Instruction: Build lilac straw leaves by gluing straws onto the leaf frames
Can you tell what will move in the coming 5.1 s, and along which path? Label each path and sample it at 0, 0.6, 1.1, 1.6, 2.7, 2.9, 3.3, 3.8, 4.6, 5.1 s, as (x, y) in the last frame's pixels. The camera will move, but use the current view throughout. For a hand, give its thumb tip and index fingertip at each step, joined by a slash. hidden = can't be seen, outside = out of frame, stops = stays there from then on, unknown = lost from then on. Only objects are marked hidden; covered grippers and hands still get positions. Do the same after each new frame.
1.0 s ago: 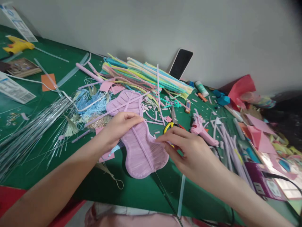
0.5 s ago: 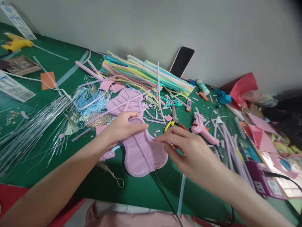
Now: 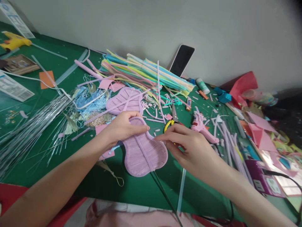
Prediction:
lilac straw leaf with wire stem: (143, 149) (138, 156) (139, 156) (140, 156) (150, 154) (150, 154) stops
left hand: (149, 128)/(143, 126) (146, 136)/(144, 136) (148, 138)/(143, 136) (147, 136)/(143, 135) (156, 141)/(154, 140) (156, 141)/(154, 141) (156, 140)/(154, 140) (154, 140)/(152, 140) stops
right hand: (168, 141)/(154, 140) (162, 143)/(151, 145) (169, 145)/(158, 145) (171, 147)/(157, 146) (160, 138)/(162, 139) (160, 138)/(162, 139) (159, 136)/(160, 137) (171, 133)/(170, 134) (172, 137)/(163, 137) (171, 138)/(162, 137)

